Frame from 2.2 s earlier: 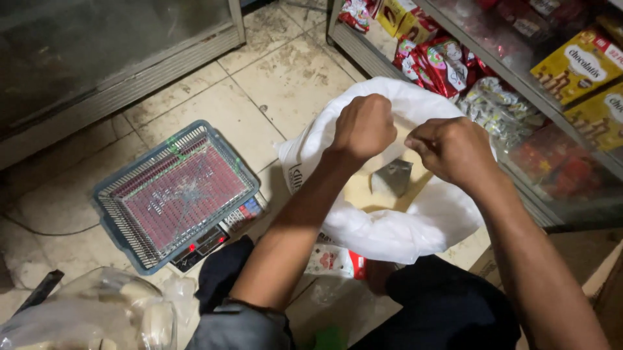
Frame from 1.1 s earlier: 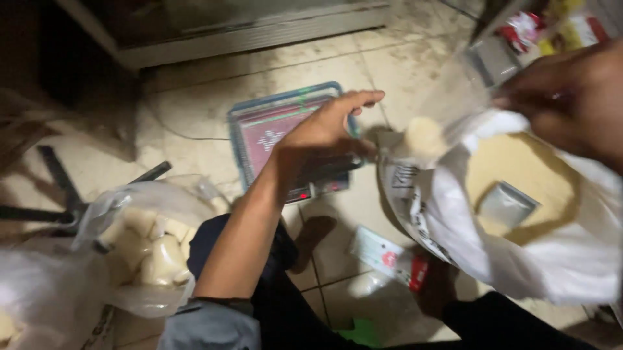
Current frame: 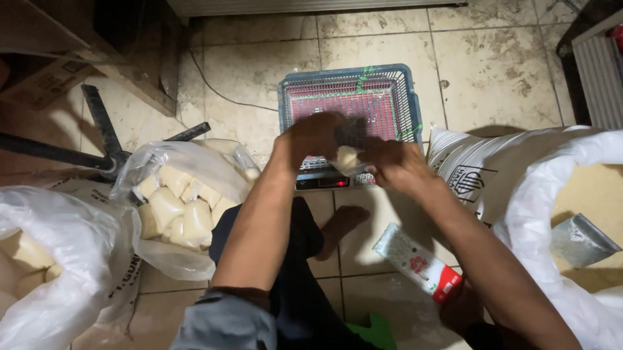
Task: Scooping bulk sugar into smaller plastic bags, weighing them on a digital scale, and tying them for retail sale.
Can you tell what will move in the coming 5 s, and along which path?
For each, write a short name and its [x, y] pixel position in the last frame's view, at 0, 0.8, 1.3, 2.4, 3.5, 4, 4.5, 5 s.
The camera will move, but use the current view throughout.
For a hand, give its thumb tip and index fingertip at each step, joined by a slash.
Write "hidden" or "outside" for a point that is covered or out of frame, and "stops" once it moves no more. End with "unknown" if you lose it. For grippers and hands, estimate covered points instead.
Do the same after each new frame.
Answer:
small clear plastic bag of sugar: [347, 157] [348, 157] [356, 150] outside outside outside outside outside
left hand: [332, 161]/[346, 130] [345, 170]/[347, 129] [348, 152]/[348, 143] outside outside outside outside outside
right hand: [366, 165]/[364, 155] [371, 176]/[363, 166] [362, 159]/[366, 152] outside outside outside outside outside/[609, 235]

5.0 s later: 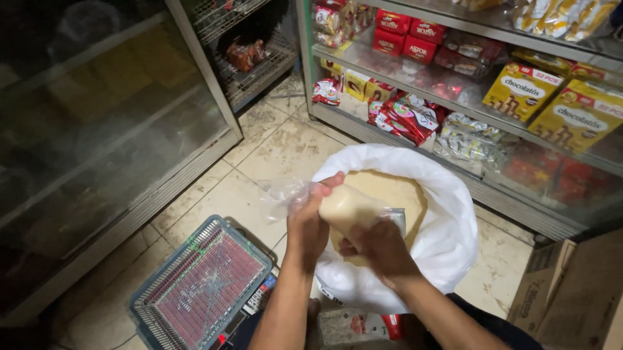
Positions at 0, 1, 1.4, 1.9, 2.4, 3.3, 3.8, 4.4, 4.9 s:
small clear plastic bag of sugar: [350, 210] [367, 245] [344, 273] [361, 260] [294, 317] [359, 261] [412, 329] [364, 254] [373, 236]
left hand: [316, 185]/[335, 196] [367, 224]/[365, 233] [373, 242]/[369, 259] [356, 248]/[352, 256] [342, 295]/[343, 300] [358, 244]/[354, 247] [361, 289]/[362, 292] [356, 221]/[364, 218] [361, 209]/[371, 201]
right hand: [354, 225]/[347, 233] [358, 223]/[353, 212] [395, 237]/[395, 245] [373, 248]/[380, 255] [375, 284]/[356, 279] [372, 271]/[368, 271] [387, 316]/[377, 313] [379, 216]/[381, 226] [369, 208]/[371, 198]

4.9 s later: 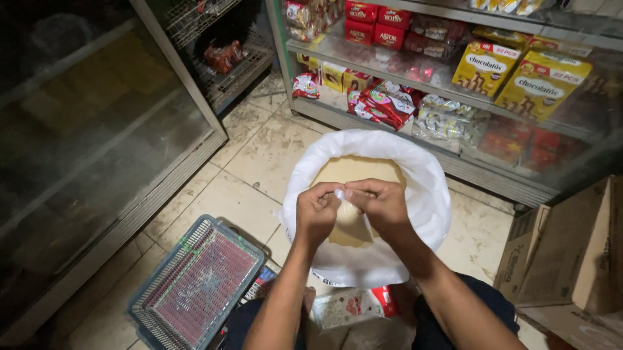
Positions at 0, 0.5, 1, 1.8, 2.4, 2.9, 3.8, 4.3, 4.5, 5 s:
small clear plastic bag of sugar: [351, 220] [337, 221] [337, 223] [331, 235] [335, 231] [338, 233] [339, 238] [340, 226] [344, 229] [306, 279]
left hand: [338, 195]/[347, 186] [338, 193]/[342, 181] [339, 191]/[341, 182] [330, 213]/[330, 215] [333, 207]/[338, 211] [330, 207]/[333, 211] [329, 218]/[332, 211] [345, 205]/[345, 203] [341, 209]/[340, 208] [304, 245]/[307, 244]
right hand: [345, 193]/[347, 184] [346, 192]/[341, 172] [346, 194]/[353, 182] [328, 212]/[327, 199] [339, 208]/[335, 212] [340, 206]/[341, 213] [336, 212]/[336, 222] [351, 192]/[348, 194] [348, 193]/[346, 195] [312, 234]/[314, 233]

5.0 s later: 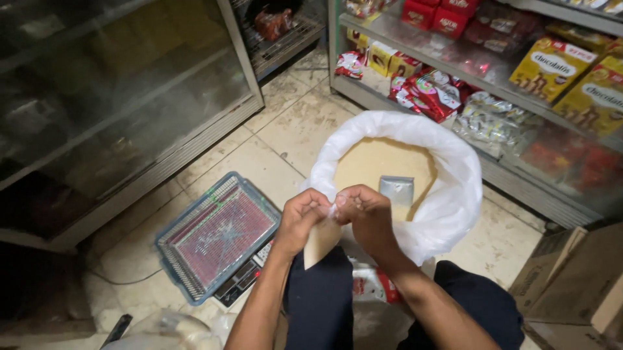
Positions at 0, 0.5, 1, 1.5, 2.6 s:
small clear plastic bag of sugar: [322, 239] [311, 246] [314, 242] [306, 247] [311, 225]
left hand: [326, 207]/[329, 207] [318, 214]/[324, 216] [322, 223]/[326, 225] [314, 230]/[323, 233] [306, 204]/[309, 200]
right hand: [336, 198]/[338, 198] [321, 201]/[320, 203] [320, 202]/[319, 204] [314, 205]/[313, 205] [293, 233]/[298, 200]

